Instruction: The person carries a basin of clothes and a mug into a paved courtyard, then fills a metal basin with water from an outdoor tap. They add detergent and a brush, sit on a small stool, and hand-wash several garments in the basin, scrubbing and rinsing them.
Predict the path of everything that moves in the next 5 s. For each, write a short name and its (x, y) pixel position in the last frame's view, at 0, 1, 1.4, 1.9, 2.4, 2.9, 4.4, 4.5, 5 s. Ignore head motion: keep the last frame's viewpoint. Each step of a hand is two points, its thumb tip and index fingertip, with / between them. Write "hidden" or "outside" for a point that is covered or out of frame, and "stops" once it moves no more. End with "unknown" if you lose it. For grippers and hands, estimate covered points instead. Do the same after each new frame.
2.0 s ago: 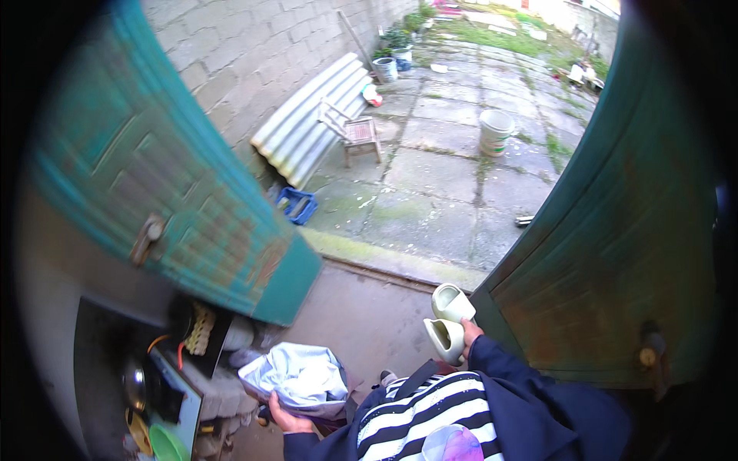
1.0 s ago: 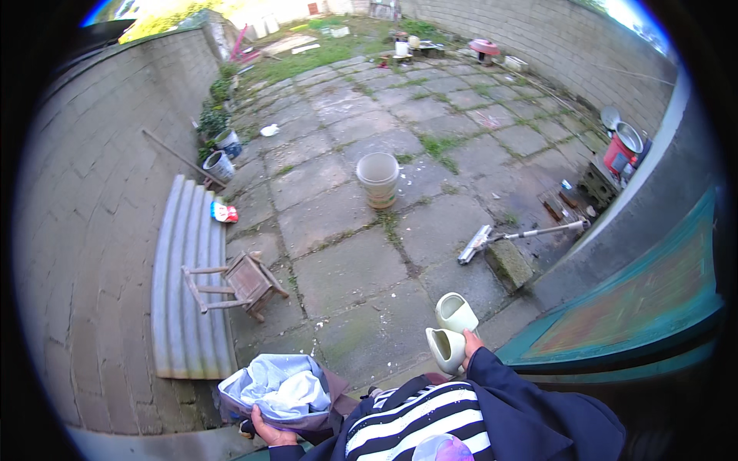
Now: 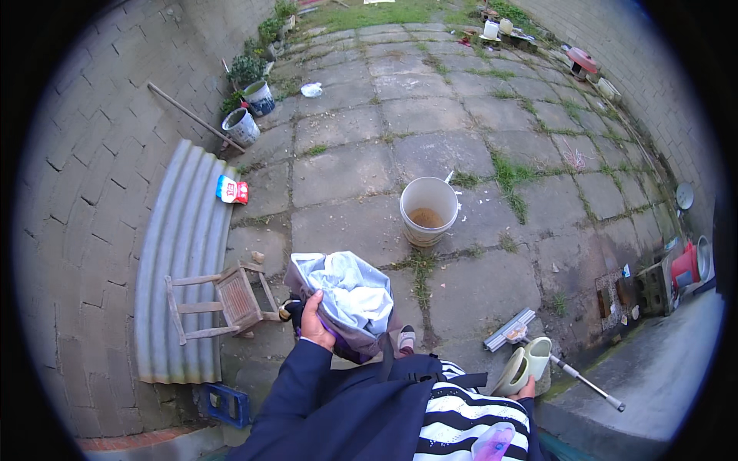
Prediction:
bundle of light blue and brown clothes: (344, 297) (278, 199) (282, 140) (318, 78) (375, 42) (408, 25) (468, 16) (468, 16) (469, 25)
purple and black patterned garment: (293, 311) (239, 225) (246, 149) (288, 79) (352, 37) (388, 18) (458, 11) (459, 12) (458, 21)
pair of pale green slippers: (525, 368) (480, 238) (461, 222) (462, 173) (490, 148) (501, 109) (485, 57) (479, 56) (475, 49)
left hand: (316, 289)/(325, 281) (245, 202)/(255, 202) (259, 137)/(269, 141) (298, 72)/(305, 77) (363, 35)/(367, 40) (397, 17)/(401, 22) (465, 12)/(464, 15) (466, 13)/(465, 16) (465, 22)/(464, 26)
right hand: (530, 369)/(517, 362) (485, 205)/(476, 208) (457, 175)/(448, 179) (458, 122)/(452, 126) (481, 96)/(476, 98) (497, 66)/(493, 69) (490, 25)/(489, 28) (488, 26)/(487, 29) (497, 28)/(496, 31)

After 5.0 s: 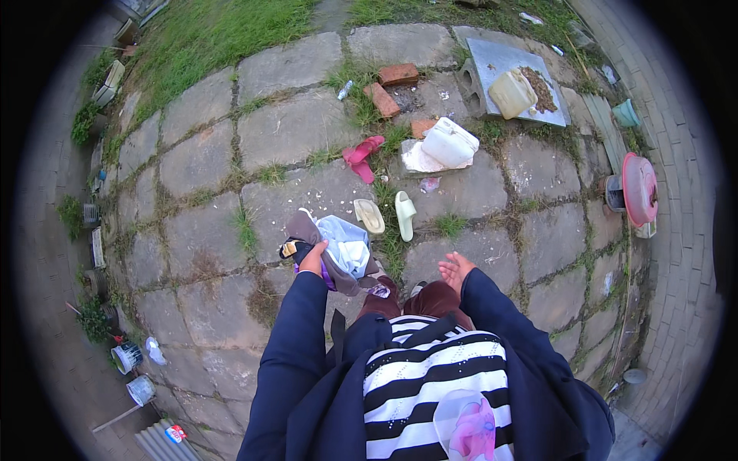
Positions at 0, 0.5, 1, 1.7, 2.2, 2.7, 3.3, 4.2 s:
bundle of light blue and brown clothes: (339, 249) (352, 228) (382, 224) (408, 204) (421, 200) (459, 192) (473, 189) (498, 181)
purple and black patterned garment: (296, 250) (312, 230) (344, 244) (367, 220) (398, 224) (461, 217) (477, 217) (513, 239)
white plastic jerrycan: (450, 144) (450, 144) (442, 144) (532, 162) (541, 78) (503, 56) stops
yellowed plastic jerrycan: (512, 93) (512, 93) (512, 93) (512, 93) (512, 93) (512, 93) (511, 93) (532, 82)
left hand: (324, 242)/(326, 241) (342, 225)/(340, 227) (374, 232)/(365, 237) (398, 206)/(390, 213) (416, 204)/(407, 218) (467, 200)/(456, 212) (482, 198)/(471, 211) (517, 207)/(495, 212)
right hand: (454, 251)/(445, 255) (465, 187)/(467, 185) (452, 156)/(452, 152) (543, 158)/(545, 158) (548, 84)/(548, 83) (514, 54)/(514, 51) (516, 109)/(519, 105) (513, 99)/(506, 91)

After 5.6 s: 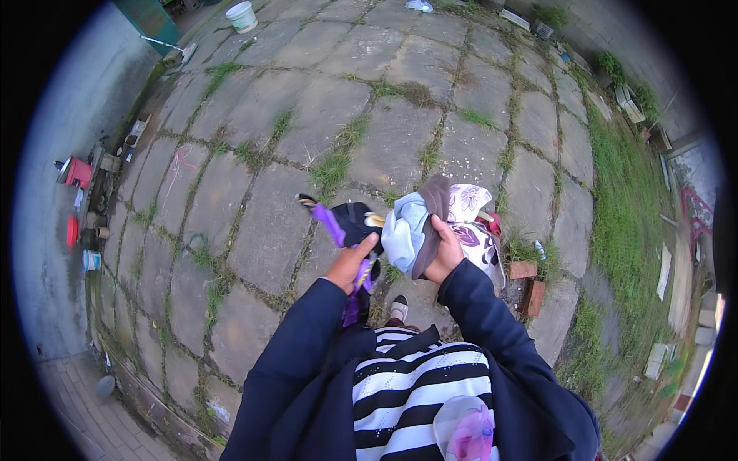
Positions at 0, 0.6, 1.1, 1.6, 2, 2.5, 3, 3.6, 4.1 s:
bundle of light blue and brown clothes: (420, 230) (331, 238) (349, 234) (426, 228) (369, 232) (339, 214) (352, 235) (360, 234) (356, 256)
purple and black patterned garment: (348, 230) (299, 247) (306, 272) (299, 270) (300, 282) (365, 274) (351, 283) (270, 255) (332, 280)
left hand: (373, 239)/(379, 236) (295, 229)/(314, 218) (297, 236)/(294, 231) (306, 263)/(288, 253) (359, 287)/(346, 255) (345, 223)/(359, 231) (318, 238)/(327, 236) (348, 263)/(343, 234) (317, 240)/(329, 237)
right hand: (434, 215)/(408, 212) (389, 257)/(387, 256) (382, 191)/(376, 189) (442, 206)/(443, 204) (396, 202)/(382, 206) (382, 249)/(390, 232) (411, 231)/(404, 217) (387, 225)/(370, 220) (389, 254)/(397, 241)

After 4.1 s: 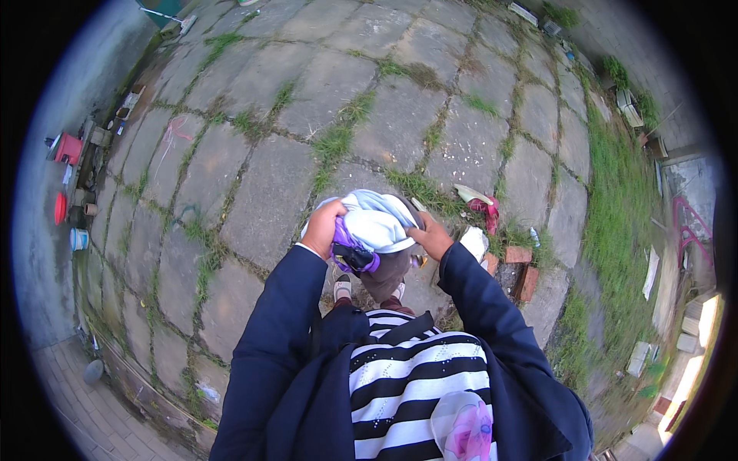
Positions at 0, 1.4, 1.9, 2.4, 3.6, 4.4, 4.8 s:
bundle of light blue and brown clothes: (376, 226) (406, 242) (367, 235) (385, 215) (376, 233) (358, 224) (358, 235)
purple and black patterned garment: (351, 249) (354, 274) (310, 265) (302, 248) (338, 258) (339, 260) (341, 265)
left hand: (338, 206)/(350, 204) (358, 214)/(373, 218) (303, 209)/(320, 205) (346, 227)/(339, 214) (324, 220)/(327, 220) (331, 227)/(342, 217) (332, 234)/(341, 225)
right hand: (409, 226)/(415, 214) (431, 191)/(436, 183) (414, 210)/(392, 214) (398, 202)/(382, 199) (393, 236)/(376, 218) (384, 247)/(384, 250) (365, 233)/(366, 237)

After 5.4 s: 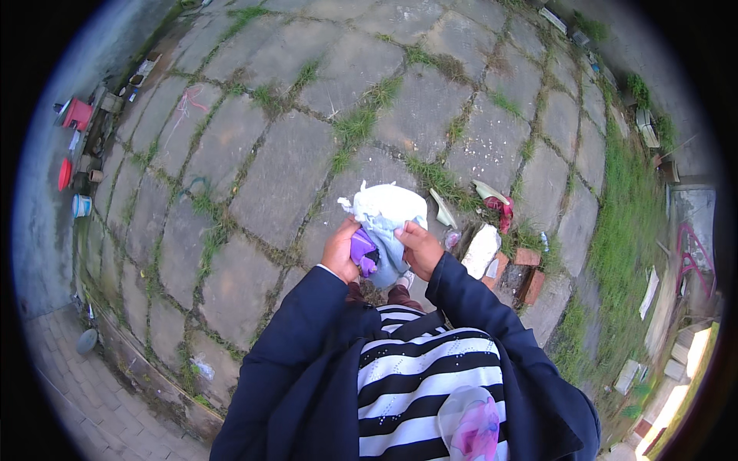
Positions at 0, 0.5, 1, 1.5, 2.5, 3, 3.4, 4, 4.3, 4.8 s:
bundle of light blue and brown clothes: (387, 221) (382, 206) (402, 205) (464, 192) (437, 226) (491, 229) (544, 226) (524, 268) (532, 221) (478, 173)
purple and black patterned garment: (364, 251) (356, 258) (353, 248) (293, 125) (386, 256) (450, 202) (526, 226) (517, 304) (490, 213) (443, 142)
left hand: (359, 220)/(366, 211) (348, 234)/(349, 224) (339, 225)/(340, 214) (323, 180)/(327, 167) (394, 212)/(394, 197) (442, 263)/(466, 238) (347, 259)/(355, 247) (399, 255)/(404, 251) (368, 247)/(370, 242) (278, 289)/(282, 286)
right hand: (399, 227)/(395, 229) (403, 206)/(405, 205) (432, 200)/(432, 196) (460, 189)/(462, 185) (433, 262)/(428, 256) (487, 216)/(468, 208) (551, 248)/(551, 242) (551, 268)/(545, 261) (556, 231)/(542, 223) (398, 143)/(396, 139)

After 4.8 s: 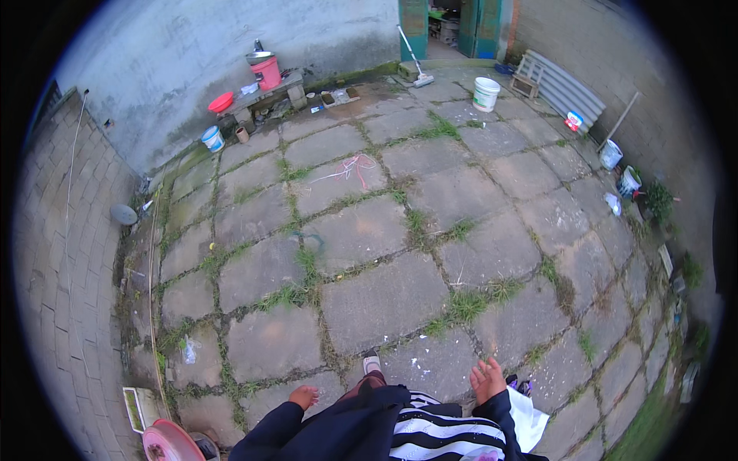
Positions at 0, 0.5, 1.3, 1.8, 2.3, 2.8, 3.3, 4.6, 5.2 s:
metal basin: (261, 56) (261, 56) (261, 56) (261, 56) (261, 56) (261, 56) (256, 59) (325, 62) (344, 54)
left hand: (314, 391)/(319, 390) (328, 269)/(331, 269) (308, 257)/(307, 263) (285, 189)/(283, 194) (238, 126)/(238, 131) (242, 66)/(241, 73) (247, 69)/(248, 71) (269, 62)/(271, 65) (258, 68)/(259, 70)
right hand: (490, 368)/(489, 360) (481, 250)/(479, 249) (379, 108)/(380, 112) (323, 73)/(323, 76) (303, 67)/(303, 70) (275, 61)/(277, 68) (268, 63)/(269, 65) (330, 62)/(331, 63) (342, 57)/(344, 60)

